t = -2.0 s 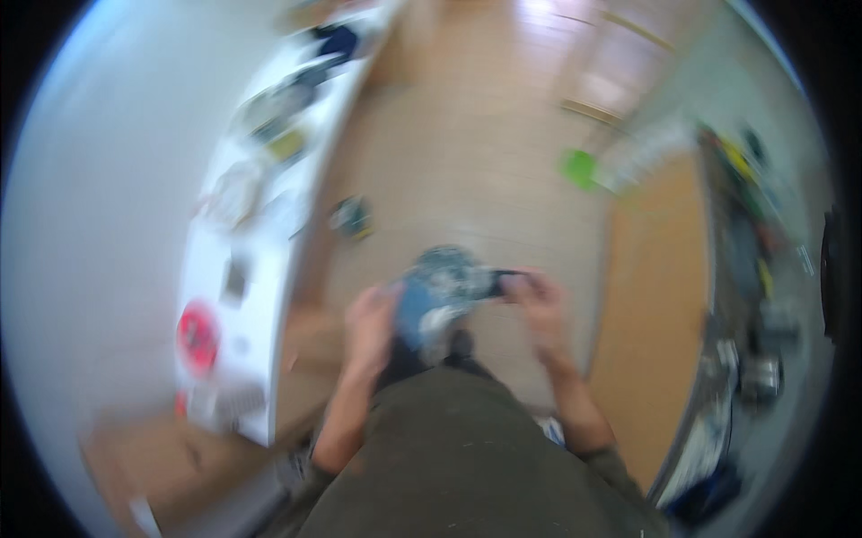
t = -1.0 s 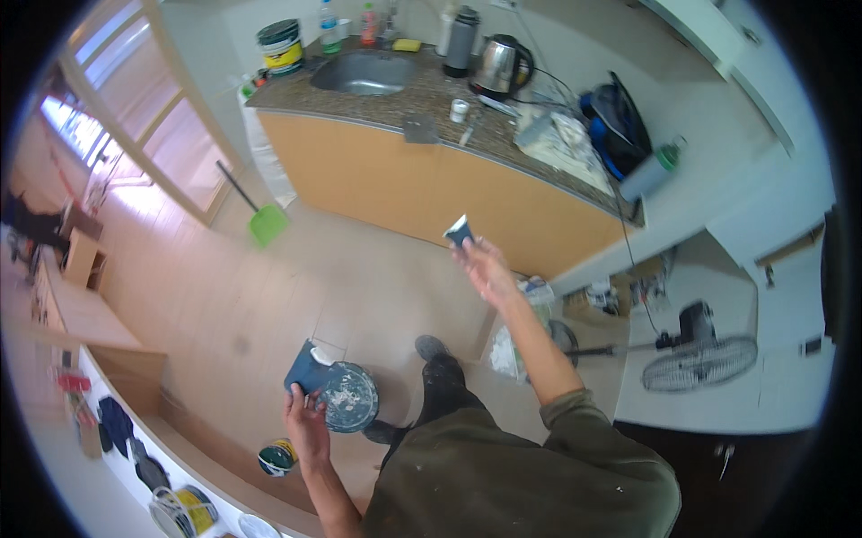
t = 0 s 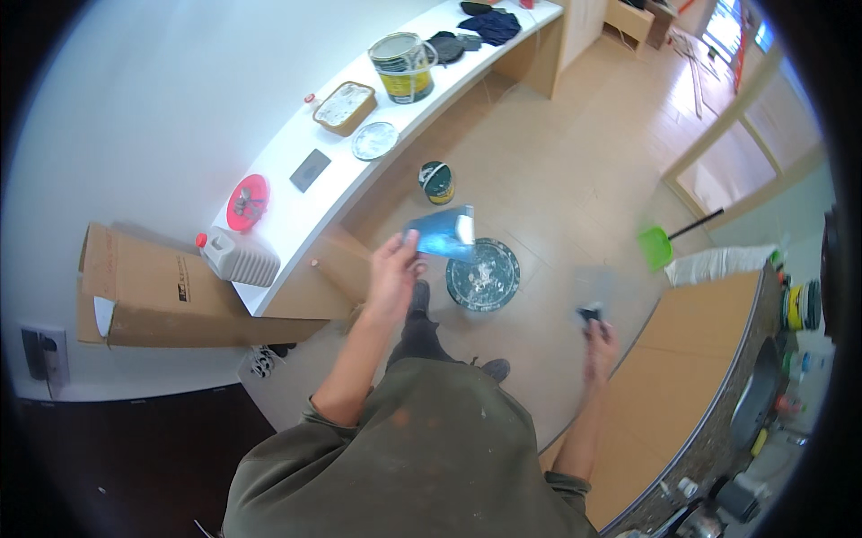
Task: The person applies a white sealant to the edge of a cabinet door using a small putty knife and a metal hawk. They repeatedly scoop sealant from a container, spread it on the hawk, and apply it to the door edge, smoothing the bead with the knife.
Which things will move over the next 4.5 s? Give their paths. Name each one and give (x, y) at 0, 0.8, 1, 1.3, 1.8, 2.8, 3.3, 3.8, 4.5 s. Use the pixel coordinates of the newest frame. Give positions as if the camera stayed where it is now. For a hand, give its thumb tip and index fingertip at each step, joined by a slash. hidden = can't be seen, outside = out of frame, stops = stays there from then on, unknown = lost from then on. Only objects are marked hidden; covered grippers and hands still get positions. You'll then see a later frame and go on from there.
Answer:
small dark blue putty knife: (590, 316) (386, 169) (388, 166) (394, 165) (353, 141) hidden hidden (401, 92) (381, 10)
wide blue scraper with a blob of putty: (443, 233) (314, 161) (318, 157) (324, 181) (310, 174) stops
square metal hawk plate: (593, 289) (355, 137) (358, 136) (363, 132) (313, 103) (364, 65) (371, 72) (367, 70) (345, 18)
left hand: (413, 236)/(416, 239) (298, 165)/(298, 169) (301, 159)/(302, 162) (306, 182)/(309, 185) (330, 145)/(342, 148) (370, 123)/(372, 127) (373, 129)/(377, 133) (366, 129)/(372, 133) (355, 57)/(356, 61)
right hand: (595, 324)/(595, 320) (388, 169)/(394, 170) (390, 166)/(397, 167) (395, 166)/(401, 167) (358, 139)/(361, 140) (399, 75)/(396, 79) (397, 93)/(397, 98) (400, 89)/(399, 92) (384, 5)/(383, 6)

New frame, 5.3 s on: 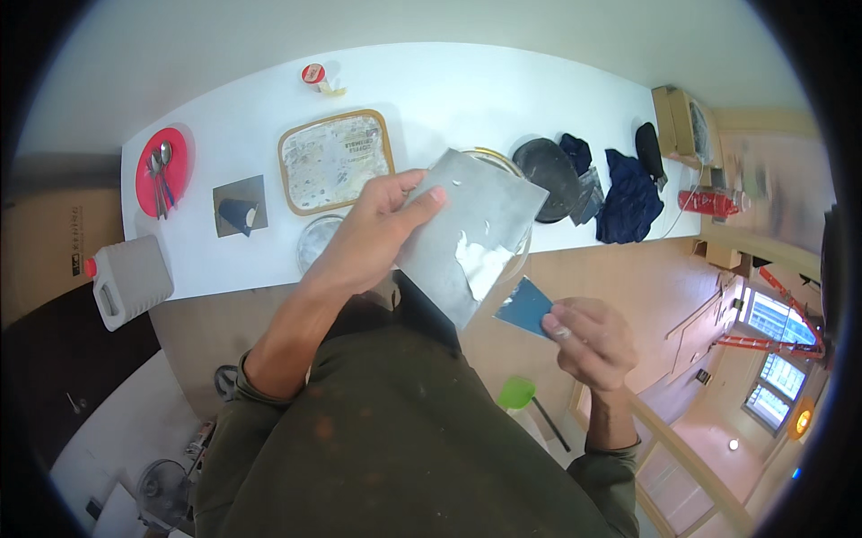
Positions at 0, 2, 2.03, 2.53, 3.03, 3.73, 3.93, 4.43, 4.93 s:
small dark blue putty knife: (525, 307) (217, 519) (222, 522) outside outside outside outside outside outside
square metal hawk plate: (467, 235) (228, 485) (233, 486) outside outside outside outside outside outside
left hand: (440, 192)/(451, 190) (243, 492)/(242, 490) (247, 492)/(244, 489) outside outside outside outside outside outside
right hand: (552, 325)/(549, 317) (228, 525)/(226, 525) (231, 527)/(230, 527) outside outside outside outside outside outside

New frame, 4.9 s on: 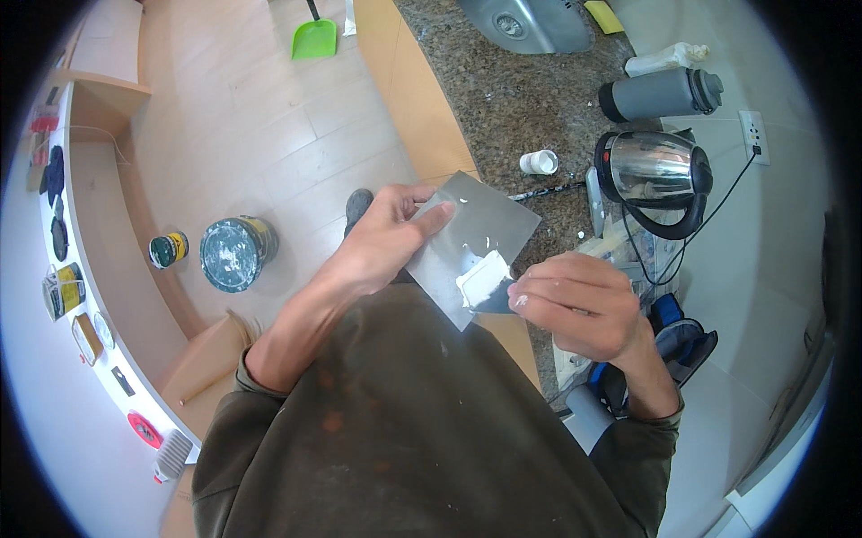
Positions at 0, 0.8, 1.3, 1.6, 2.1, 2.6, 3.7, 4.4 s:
small dark blue putty knife: (490, 292) (499, 277) (503, 223) (561, 229) (515, 282) (500, 299) hidden hidden
square metal hawk plate: (466, 246) (453, 221) (446, 177) (441, 168) (455, 184) (464, 220) (401, 44) hidden
left hand: (447, 206)/(440, 209) (434, 175)/(449, 183) (425, 121)/(445, 123) (417, 121)/(428, 120) (426, 130)/(445, 143) (435, 163)/(438, 175) outside unknown
right hand: (526, 308)/(524, 296) (540, 299)/(532, 286) (539, 227)/(517, 215) (582, 251)/(571, 230) (545, 325)/(540, 310) (537, 334)/(543, 322) unknown

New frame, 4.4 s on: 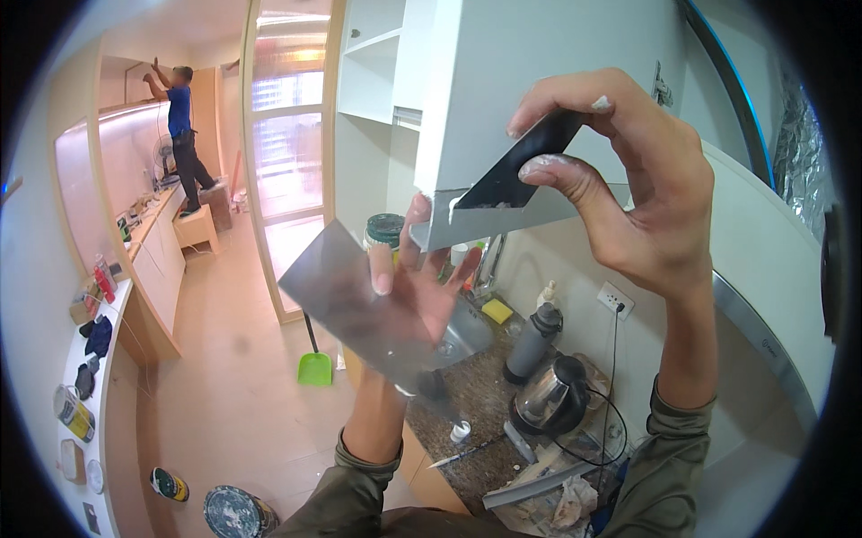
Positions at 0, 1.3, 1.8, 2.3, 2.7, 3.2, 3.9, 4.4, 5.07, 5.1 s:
small dark blue putty knife: (512, 171) (541, 175) (555, 169) (523, 191) (518, 201) (526, 177) (566, 187) (593, 153) (590, 187) (591, 187)
square metal hawk plate: (366, 315) (353, 303) (352, 299) (352, 299) (353, 295) (368, 290) (344, 289) (341, 290) (327, 286) (324, 288)
left hand: (343, 267)/(379, 296) (324, 292)/(372, 285) (315, 288)/(370, 281) (315, 270)/(367, 279) (325, 300)/(374, 271) (375, 274)/(374, 274) (316, 269)/(361, 269) (343, 256)/(361, 270) (313, 245)/(345, 269) (312, 246)/(344, 269)
right hand: (543, 162)/(535, 119) (575, 167)/(565, 151) (592, 170)/(590, 147) (558, 178)/(557, 173) (560, 188)/(560, 174) (568, 172)/(570, 157) (590, 181)/(588, 161) (618, 154)/(620, 131) (621, 194)/(618, 172) (623, 197)/(619, 173)

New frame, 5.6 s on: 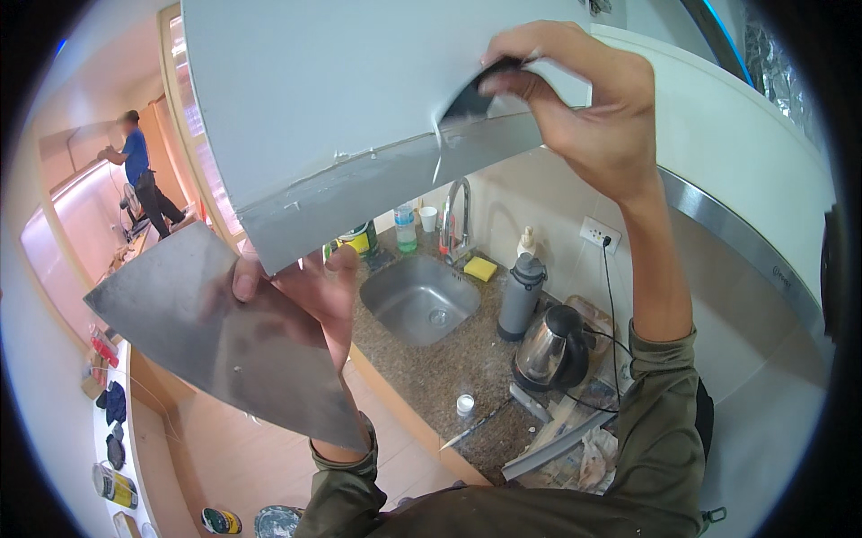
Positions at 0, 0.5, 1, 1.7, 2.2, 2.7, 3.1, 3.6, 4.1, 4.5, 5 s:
small dark blue putty knife: (474, 94) (480, 132) (488, 121) (471, 112) (466, 115) (441, 85) (381, 97) (362, 76) (322, 98) (290, 138) (572, 212)
square metal hawk plate: (229, 332) (222, 327) (222, 323) (222, 320) (225, 317) (228, 311) (235, 309) (243, 305) (254, 288) (257, 288) (273, 339)
left hand: (195, 309)/(208, 313) (209, 307)/(232, 301) (192, 317)/(199, 308) (201, 278)/(236, 288) (211, 272)/(241, 284) (214, 274)/(242, 286) (229, 281)/(245, 276) (219, 324)/(245, 274) (251, 296)/(248, 274) (257, 290)/(248, 273) (257, 345)/(259, 318)
right hand: (526, 82)/(496, 62) (530, 127)/(514, 103) (543, 113)/(530, 95) (517, 97)/(504, 74) (508, 103)/(499, 81) (492, 74)/(479, 51) (448, 83)/(426, 56) (432, 66)/(413, 38) (387, 92)/(362, 61) (362, 97)/(327, 72) (576, 229)/(588, 207)

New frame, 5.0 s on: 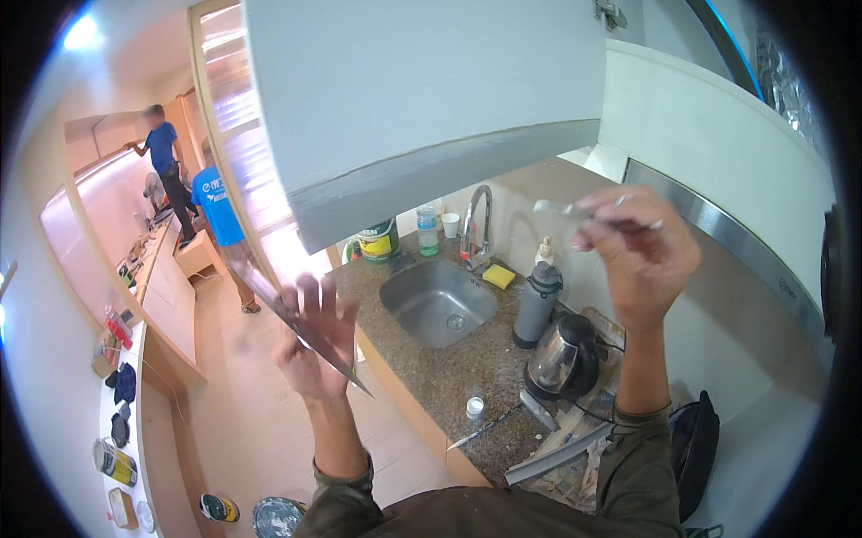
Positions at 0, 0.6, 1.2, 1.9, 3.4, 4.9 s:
small dark blue putty knife: (576, 215) (532, 326) (508, 334) (472, 363) (535, 341) (532, 130)
square metal hawk plate: (296, 323) (430, 329) (426, 316) (463, 349) (422, 367) (488, 263)
left hand: (281, 328)/(285, 303) (392, 334)/(393, 312) (393, 313)/(393, 289) (443, 315)/(457, 317) (402, 346)/(412, 339) (456, 258)/(461, 235)
right hand: (581, 231)/(591, 210) (549, 320)/(555, 306) (524, 345)/(520, 317) (511, 391)/(487, 377) (552, 332)/(541, 304) (585, 126)/(571, 118)

